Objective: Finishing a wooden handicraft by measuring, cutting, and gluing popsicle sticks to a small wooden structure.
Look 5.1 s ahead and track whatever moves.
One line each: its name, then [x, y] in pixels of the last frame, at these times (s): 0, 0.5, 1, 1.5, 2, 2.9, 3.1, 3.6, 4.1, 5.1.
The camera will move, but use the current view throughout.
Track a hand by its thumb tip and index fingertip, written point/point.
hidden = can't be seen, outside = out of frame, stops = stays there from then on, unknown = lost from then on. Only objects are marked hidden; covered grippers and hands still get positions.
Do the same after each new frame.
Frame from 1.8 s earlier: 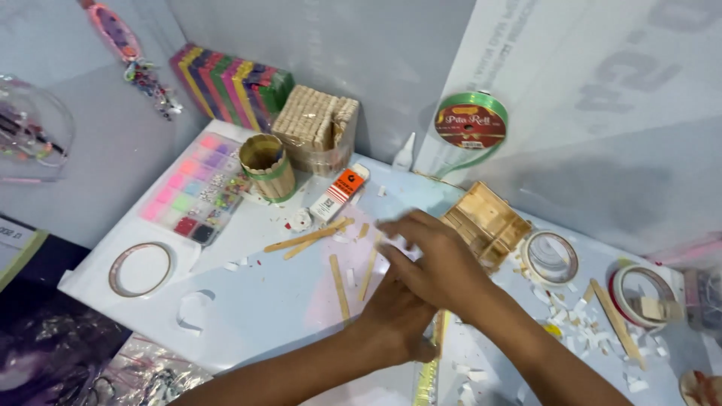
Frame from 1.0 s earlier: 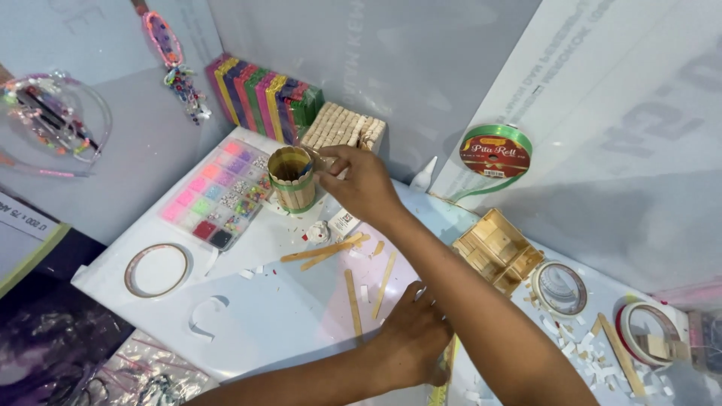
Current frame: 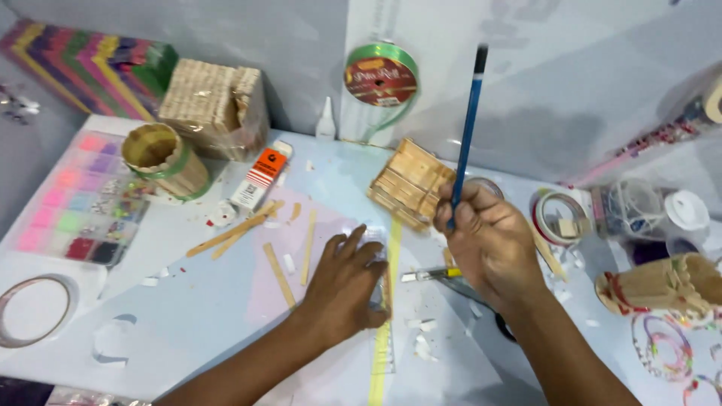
blue pencil: [466, 141] [438, 266] [423, 273] [417, 271] [419, 238] [460, 211] [489, 205] [495, 234] [497, 244] [497, 244]
yellow utility knife: [440, 273] [440, 273] [440, 273] [440, 273] [440, 273] [440, 273] [440, 273] [463, 272] [465, 270] [427, 309]
left hand: [384, 317]/[379, 269] [393, 316]/[392, 270] stops
right hand: [459, 207]/[447, 194] [422, 295]/[414, 296] [411, 302]/[404, 305] [407, 296]/[405, 305] [408, 264]/[404, 267] [432, 239]/[428, 236] [474, 240]/[475, 241] [481, 281]/[474, 267] [468, 285]/[467, 272] [424, 338]/[423, 306]

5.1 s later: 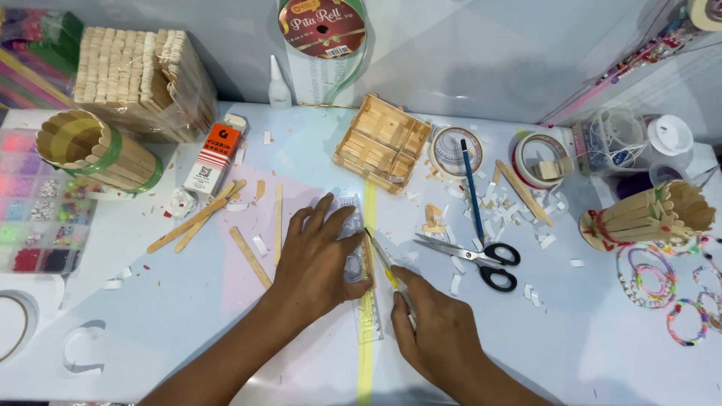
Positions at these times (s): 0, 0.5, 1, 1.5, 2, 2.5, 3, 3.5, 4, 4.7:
yellow utility knife: [390, 276] [390, 275] [385, 277] [376, 283] [380, 297] [379, 296] [379, 290] [379, 291] [375, 295] [415, 283]
right hand: [400, 300]/[396, 268] [400, 298]/[396, 269] [395, 303]/[391, 271] [384, 308]/[380, 277] [384, 310]/[382, 277] [385, 313]/[383, 280] [386, 311]/[384, 281] [387, 316]/[385, 282] [383, 323]/[381, 289] [422, 308]/[420, 277]

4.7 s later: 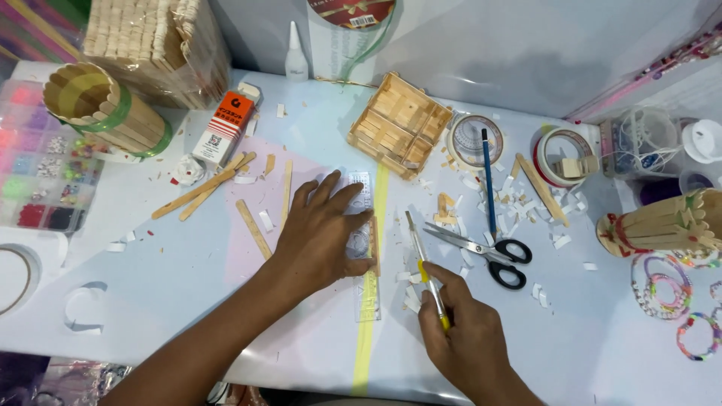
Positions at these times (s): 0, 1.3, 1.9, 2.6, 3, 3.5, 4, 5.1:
yellow utility knife: [425, 272] [409, 265] [415, 258] [416, 266] stops
short cut popsicle stick: [375, 244] [376, 246] [376, 246] [386, 246] [383, 233] [372, 223] [367, 219] [346, 204]
left hand: [368, 269]/[368, 215] [364, 268]/[372, 209] [361, 265]/[364, 193] [363, 216]/[372, 205] [373, 226]/[378, 217] [363, 223]/[364, 222] [361, 218]/[357, 220] [338, 197]/[335, 207]
right hand: [427, 298]/[428, 267] [410, 291]/[410, 256] [399, 274]/[407, 239] [392, 237]/[391, 218] [382, 206]/[378, 194] [353, 191]/[346, 188] [344, 185]/[337, 184] [387, 237]/[374, 234]

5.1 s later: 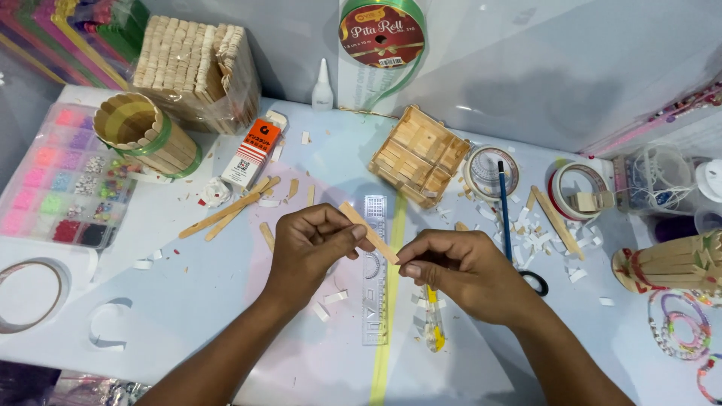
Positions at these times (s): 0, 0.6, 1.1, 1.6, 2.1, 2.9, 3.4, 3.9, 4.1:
clear plastic ruler: [375, 271] [375, 271] [375, 271] [375, 271] [380, 272] [359, 274] [361, 281] [357, 263] [376, 260]
short cut popsicle stick: [369, 233] [368, 233] [391, 263] [398, 264] [405, 242] [391, 224] [418, 220] [384, 233] [383, 234]
popsicle stick tray with compartments: [419, 156] [419, 156] [419, 156] [419, 156] [423, 155] [429, 154] stops
left hand: [364, 229]/[359, 237] [362, 228]/[357, 237] [390, 260]/[387, 257] [397, 266]/[399, 263] [385, 238]/[389, 210] [366, 253]/[361, 196] [364, 242]/[361, 206] [348, 190]/[351, 172] [362, 192]/[366, 172]
right hand: [409, 269]/[396, 265] [488, 265]/[476, 255] [415, 311]/[408, 235] [399, 308]/[399, 231] [406, 276]/[404, 213] [393, 258]/[390, 195] [419, 256]/[422, 195] [397, 260]/[392, 202] [410, 243]/[403, 210]

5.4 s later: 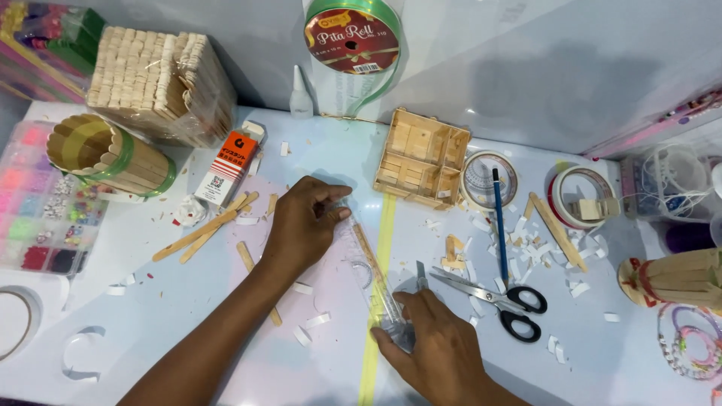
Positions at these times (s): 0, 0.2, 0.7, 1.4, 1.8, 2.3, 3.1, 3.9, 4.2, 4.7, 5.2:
left hand: [345, 210]/[349, 187] [341, 207]/[345, 186] [343, 208]/[345, 186] [349, 229]/[346, 191] [376, 284]/[353, 220] stops
right hand: [379, 330]/[396, 297] [375, 334]/[395, 299] [377, 334]/[394, 302] [395, 311]/[396, 281] [390, 252]/[378, 235] [380, 251]/[367, 230] [379, 249]/[368, 231] [379, 250]/[367, 231] [384, 246]/[368, 230] [380, 252]/[367, 230] [379, 252]/[366, 230]

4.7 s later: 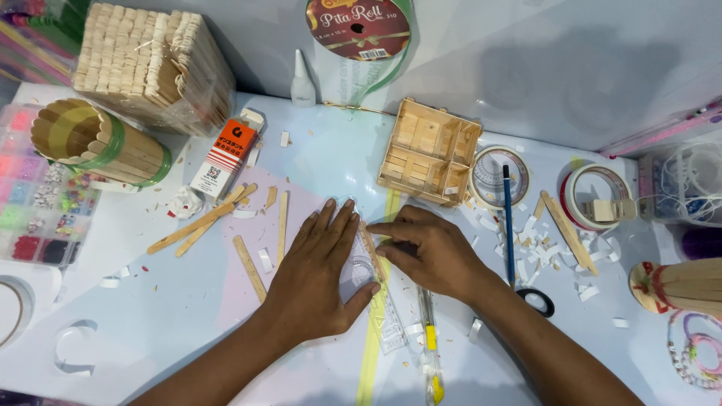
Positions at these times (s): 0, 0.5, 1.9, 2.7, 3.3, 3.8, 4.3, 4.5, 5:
blue pencil: [509, 228] [509, 228] [509, 228] [509, 228] [509, 228] [509, 228] [506, 221] [501, 219] [437, 255]
yellow utility knife: [431, 337] [431, 337] [431, 337] [431, 337] [435, 317] [434, 315] [436, 309] stops
left hand: [377, 283]/[359, 217] [377, 284]/[359, 218] [377, 283]/[362, 223] [377, 273]/[362, 240] stops
right hand: [381, 250]/[368, 227] [379, 251]/[367, 227] [375, 266]/[370, 256] [413, 243]/[414, 239] [416, 305]/[436, 304] [412, 296]/[426, 295] [491, 240]/[522, 236] [500, 243]/[514, 245] [403, 248]/[390, 239]

